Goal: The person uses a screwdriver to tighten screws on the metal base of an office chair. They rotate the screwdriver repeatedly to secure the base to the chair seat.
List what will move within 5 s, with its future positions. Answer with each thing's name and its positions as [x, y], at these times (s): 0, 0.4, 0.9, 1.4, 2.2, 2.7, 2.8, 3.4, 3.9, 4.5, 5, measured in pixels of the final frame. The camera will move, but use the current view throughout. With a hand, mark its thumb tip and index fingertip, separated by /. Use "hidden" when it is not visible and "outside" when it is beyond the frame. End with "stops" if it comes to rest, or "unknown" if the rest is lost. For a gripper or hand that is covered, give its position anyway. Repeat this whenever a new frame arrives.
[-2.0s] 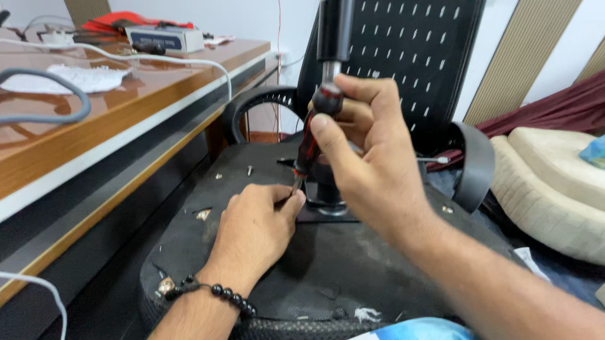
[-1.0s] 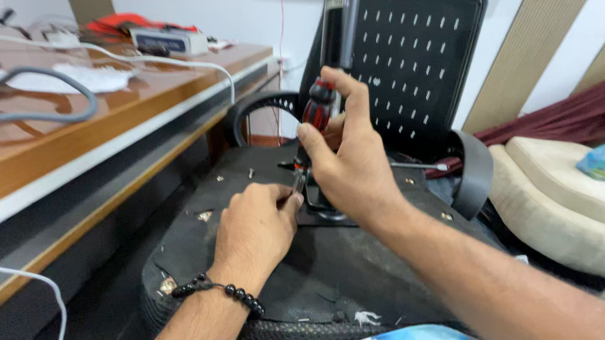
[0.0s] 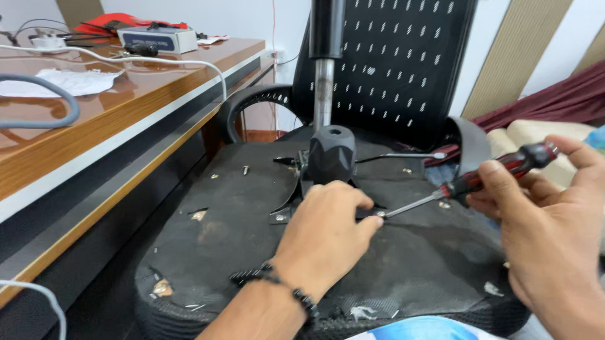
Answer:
red and black screwdriver: [477, 179] [469, 176] [430, 151] [441, 148] [429, 148] [412, 132] [419, 138] [431, 140] [420, 143] [393, 145] [411, 152]
left hand: [382, 215]/[370, 203] [393, 221]/[387, 218] [389, 211]/[385, 211] [393, 212]/[388, 210] [390, 214]/[384, 216] [389, 213]/[382, 209] [389, 212]/[381, 210] [389, 216]/[386, 209] [404, 196]/[388, 217] [408, 193]/[381, 217] [412, 206]/[384, 214]
right hand: [491, 170]/[547, 141] [475, 175]/[529, 136] [428, 156]/[469, 101] [440, 154]/[496, 95] [421, 151]/[477, 94] [432, 121]/[420, 111] [442, 118]/[431, 112] [497, 77]/[440, 120] [446, 64]/[420, 137] [427, 82]/[387, 99] [420, 96]/[439, 92]

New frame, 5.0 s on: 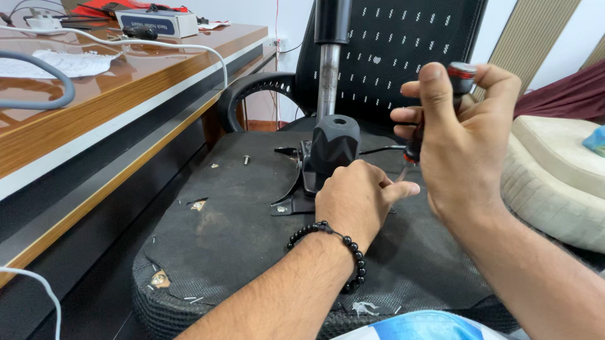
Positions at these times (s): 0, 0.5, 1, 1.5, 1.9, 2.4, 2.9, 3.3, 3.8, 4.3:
red and black screwdriver: [422, 134] [429, 120] [408, 124] [413, 123] [431, 120] [428, 123] [420, 126] [428, 128] [431, 130] [422, 124]
left hand: [419, 192]/[388, 201] [407, 190]/[390, 187] [407, 191]/[391, 197] [398, 186]/[385, 199] [397, 188]/[389, 194] [404, 193]/[387, 193] [401, 194]/[384, 199] [402, 192]/[390, 198] [402, 190]/[394, 186] [403, 191]/[392, 198]
right hand: [435, 72]/[455, 70] [471, 81]/[455, 83] [449, 89]/[395, 97] [461, 60]/[411, 110] [495, 63]/[426, 105] [488, 64]/[413, 113] [469, 70]/[420, 113] [485, 59]/[419, 105] [490, 70]/[424, 105] [489, 59]/[415, 104]

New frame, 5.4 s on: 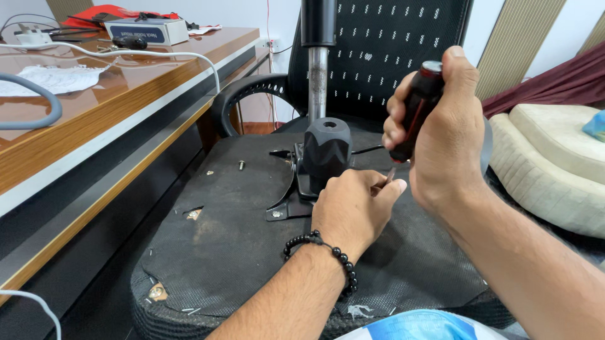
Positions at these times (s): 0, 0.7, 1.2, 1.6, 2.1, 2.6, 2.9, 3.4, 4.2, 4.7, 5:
red and black screwdriver: [412, 123] [414, 124] [402, 128] [400, 120] [395, 123] [411, 126] [417, 122] [422, 122] [401, 131] [412, 123] [415, 127]
left hand: [401, 184]/[390, 196] [393, 189]/[386, 207] [395, 189]/[384, 206] [394, 190]/[382, 197] [393, 190]/[381, 193] [394, 195]/[384, 197] [394, 192]/[388, 197] stops
right hand: [459, 55]/[407, 99] [479, 48]/[418, 99] [451, 47]/[407, 104] [442, 45]/[399, 94] [430, 45]/[395, 89] [449, 57]/[421, 98] [491, 30]/[418, 105] [498, 26]/[431, 101] [438, 51]/[408, 95] [468, 38]/[396, 97] [452, 43]/[422, 60]

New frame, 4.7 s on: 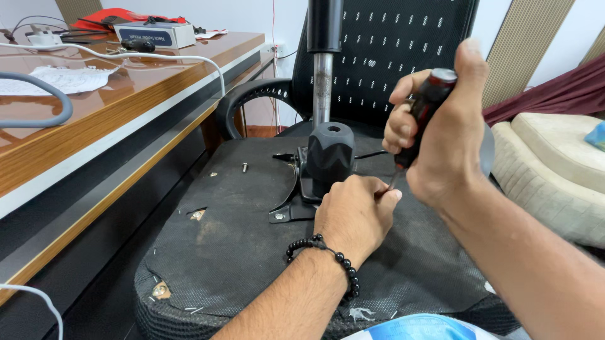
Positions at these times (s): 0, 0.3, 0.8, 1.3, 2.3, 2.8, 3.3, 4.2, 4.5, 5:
right hand: [475, 46]/[402, 102] [459, 50]/[428, 66] [465, 46]/[424, 78] [469, 58]/[423, 83] [463, 49]/[422, 78] [479, 54]/[424, 87] [469, 57]/[430, 82] [473, 59]/[434, 90] [475, 51]/[427, 97] [474, 57]/[431, 89]

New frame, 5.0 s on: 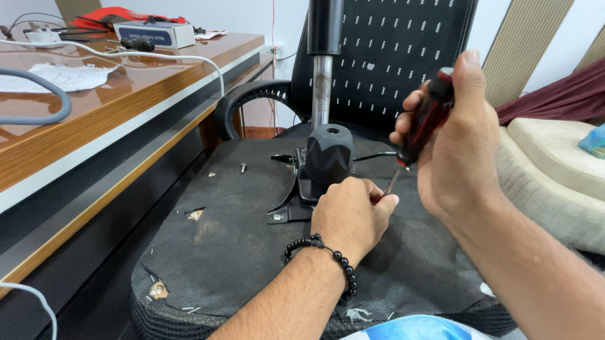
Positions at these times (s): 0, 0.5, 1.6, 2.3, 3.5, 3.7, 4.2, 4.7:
red and black screwdriver: [421, 130] [423, 138] [425, 128] [409, 137] [383, 134] [394, 130] [423, 135] [438, 138]
left hand: [395, 201]/[382, 207] [395, 202]/[382, 206] [392, 199]/[384, 198] [388, 207]/[385, 198] [377, 207]/[376, 205] [377, 210]/[379, 200] [385, 209]/[382, 201] [385, 211]/[379, 199]
right hand: [473, 60]/[430, 92] [472, 59]/[440, 99] [449, 66]/[432, 82] [423, 104]/[410, 90] [371, 111]/[364, 92] [392, 106]/[386, 100] [464, 83]/[424, 87] [424, 95]/[435, 102]

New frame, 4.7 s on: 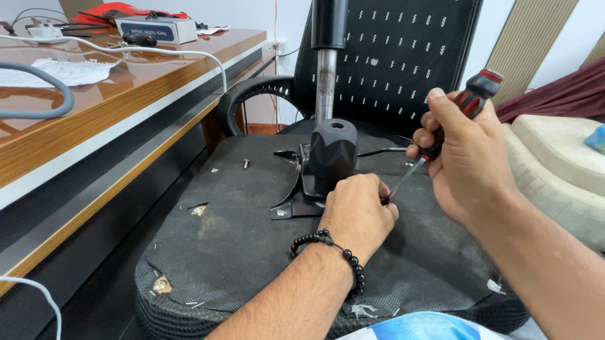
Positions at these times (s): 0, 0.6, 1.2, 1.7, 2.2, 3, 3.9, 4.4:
red and black screwdriver: [444, 132] [445, 137] [439, 135] [431, 131] [422, 125] [425, 125] stops
left hand: [389, 207]/[383, 195] [396, 208]/[388, 198] [399, 199]/[390, 198] [398, 197]/[391, 202] [399, 190]/[390, 190] [400, 197]/[388, 196] [384, 205]/[383, 194] [395, 201]/[384, 195]
right hand: [431, 89]/[442, 97] [443, 93]/[448, 105] [421, 108]/[441, 109] [489, 92]/[429, 77] [423, 95]/[422, 108] [469, 84]/[416, 106] [461, 101]/[414, 117] [410, 111]/[413, 125]

